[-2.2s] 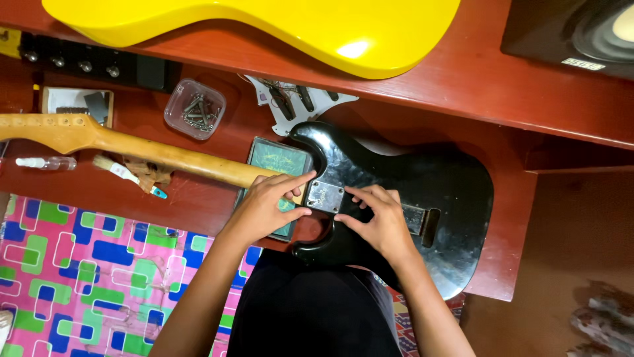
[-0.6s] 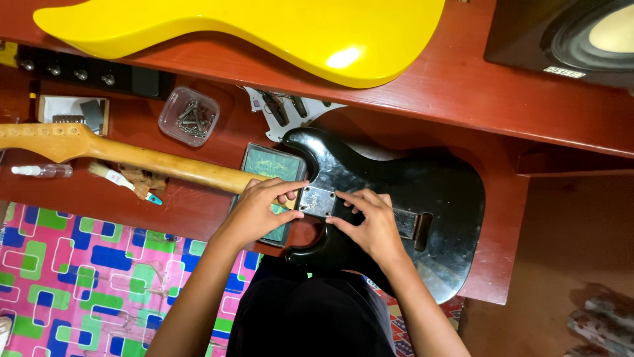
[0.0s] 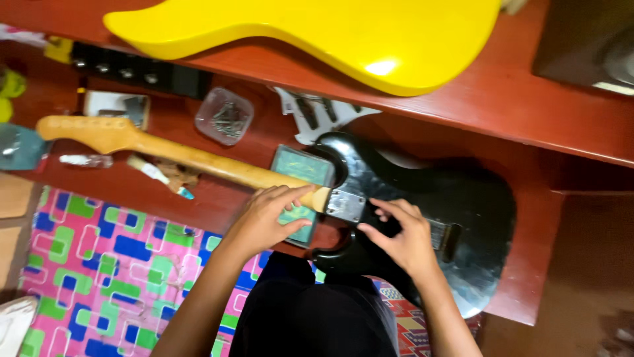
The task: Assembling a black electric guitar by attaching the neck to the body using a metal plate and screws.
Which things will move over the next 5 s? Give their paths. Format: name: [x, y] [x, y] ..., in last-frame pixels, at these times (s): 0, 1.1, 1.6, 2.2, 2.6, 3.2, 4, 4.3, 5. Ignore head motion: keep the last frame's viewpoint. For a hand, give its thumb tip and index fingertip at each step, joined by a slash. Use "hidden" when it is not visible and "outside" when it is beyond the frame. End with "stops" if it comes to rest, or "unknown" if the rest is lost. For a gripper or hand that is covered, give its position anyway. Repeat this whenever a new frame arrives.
clear plastic container of screws: [224, 116] [224, 116] [224, 116] [224, 116] [224, 116] [233, 112] [170, 204] [198, 219] [208, 207]
left hand: [305, 227]/[313, 188] [143, 229]/[144, 226] [27, 213]/[18, 211] [33, 177]/[27, 176] [62, 208]/[64, 206] [178, 217]/[175, 212] [151, 221]/[158, 218] [164, 218]/[174, 211] [300, 228]/[320, 185]
right hand: [363, 228]/[372, 201] [134, 229]/[130, 209] [97, 234]/[101, 218] [49, 177]/[56, 166] [105, 180]/[99, 176] [234, 147]/[239, 138] [177, 244]/[180, 248] [197, 246]/[205, 252] [348, 248]/[351, 234]

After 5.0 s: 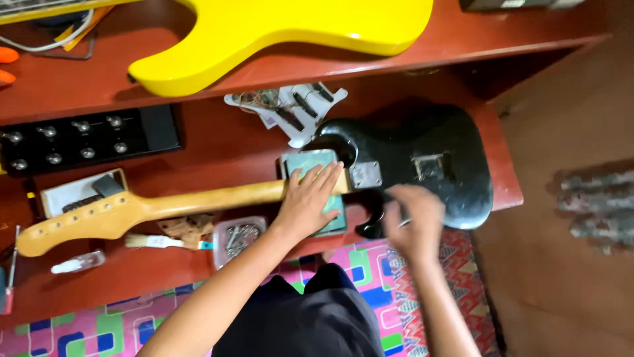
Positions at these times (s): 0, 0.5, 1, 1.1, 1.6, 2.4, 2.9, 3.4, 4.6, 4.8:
left hand: [336, 214]/[340, 166] [344, 195]/[347, 163] [346, 195]/[349, 165] [346, 194]/[349, 164] [347, 196]/[347, 165] [364, 196]/[348, 156] [362, 194]/[350, 158] [348, 202]/[340, 194] [215, 276]/[210, 266] [202, 268]/[205, 258]
right hand: [389, 205]/[385, 193] [456, 161]/[482, 147] [457, 161]/[482, 147] [457, 161]/[481, 148] [459, 158]/[480, 146] [454, 157]/[478, 135] [385, 186]/[387, 161] [379, 189]/[383, 173] [249, 249]/[251, 243] [229, 250]/[228, 247]

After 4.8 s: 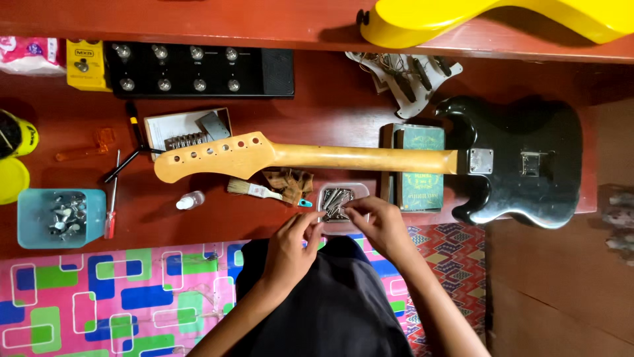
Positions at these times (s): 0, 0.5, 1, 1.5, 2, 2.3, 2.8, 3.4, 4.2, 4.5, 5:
clear plastic container of screws: [342, 205] [342, 205] [342, 205] [342, 205] [342, 205] [342, 205] [342, 205] [345, 204] [324, 174] stops
round yellow tub with dark contents: [14, 135] [14, 135] [14, 135] [14, 135] [14, 135] [13, 134] [8, 129] outside [218, 268] [345, 237] [363, 215]
long metal screw: [340, 208] [352, 226] [380, 225] [383, 225] [235, 245] [131, 266] hidden hidden hidden hidden [373, 217]
left hand: [320, 226]/[324, 216] [344, 226]/[348, 220] [312, 211]/[315, 212] [322, 243]/[326, 241] outside outside outside outside [188, 256]/[198, 243] [326, 227]/[327, 223] [346, 214]/[341, 213]
right hand: [345, 213]/[344, 209] [356, 236]/[355, 222] [387, 223]/[383, 225] [393, 225]/[386, 224] [241, 248]/[234, 229] [136, 270]/[136, 258] [185, 267]/[184, 254] [347, 234]/[368, 222] [330, 197]/[340, 189] [403, 232]/[403, 231] [380, 225]/[376, 218]

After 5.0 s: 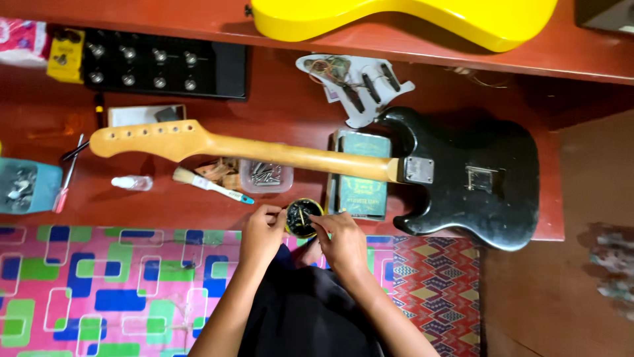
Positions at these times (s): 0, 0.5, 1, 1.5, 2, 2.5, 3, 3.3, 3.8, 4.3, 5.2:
long metal screw: [308, 217] [300, 223] [303, 229] [296, 221] [295, 226] [301, 229] [301, 234] [313, 237] [419, 216] [444, 180] [438, 178]
left hand: [285, 214]/[283, 213] [266, 226]/[269, 223] [229, 193]/[225, 180] [232, 180]/[230, 174] [222, 193]/[225, 186] [230, 197]/[234, 191] [230, 197]/[233, 192] [230, 201]/[234, 193] [262, 215]/[247, 196] [269, 212]/[257, 200] [273, 211]/[258, 197]
right hand: [314, 226]/[310, 218] [303, 231]/[300, 225] [307, 234]/[306, 227] [297, 229]/[295, 223] [298, 234]/[295, 228] [303, 239]/[302, 231] [300, 238]/[303, 230] [317, 244]/[320, 233] [428, 220]/[439, 209] [454, 182]/[457, 176] [443, 183]/[445, 177]

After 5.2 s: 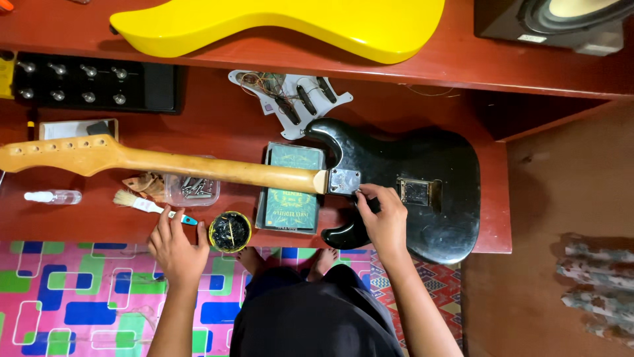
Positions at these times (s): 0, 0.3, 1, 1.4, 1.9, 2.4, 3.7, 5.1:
red-handled screwdriver: outside outside outside outside outside outside outside [421, 237]
left hand: [200, 224]/[182, 210] [199, 223]/[181, 210] [198, 224]/[180, 210] [186, 239]/[181, 216] [170, 239]/[167, 220] [99, 280]/[111, 262] outside [350, 201]/[350, 185]
right hand: [359, 195]/[360, 189] [357, 193]/[362, 187] [354, 194]/[362, 178] [370, 201]/[384, 185] [185, 267]/[196, 263] [90, 275]/[96, 256] outside [446, 238]/[432, 232]

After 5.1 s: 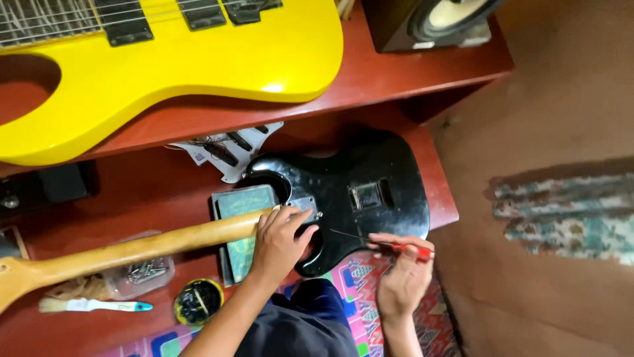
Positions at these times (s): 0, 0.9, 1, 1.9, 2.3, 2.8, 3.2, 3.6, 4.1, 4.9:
red-handled screwdriver: [391, 245] [355, 210] [355, 209] [349, 212] [350, 212] [345, 207] [343, 206] stops
left hand: [316, 227]/[311, 212] [317, 218]/[317, 214] [316, 219]/[317, 214] [318, 219]/[317, 214] [317, 223]/[311, 203] [298, 225]/[295, 197] [323, 226]/[324, 201] [302, 224]/[298, 204] [307, 224]/[304, 204] [328, 220]/[328, 197]
right hand: [415, 247]/[401, 242] [362, 209]/[356, 208] [361, 208]/[355, 207] [345, 213]/[337, 205] [336, 214]/[376, 220] [347, 209]/[346, 205] [349, 203]/[349, 202] [346, 202]/[347, 201] stops

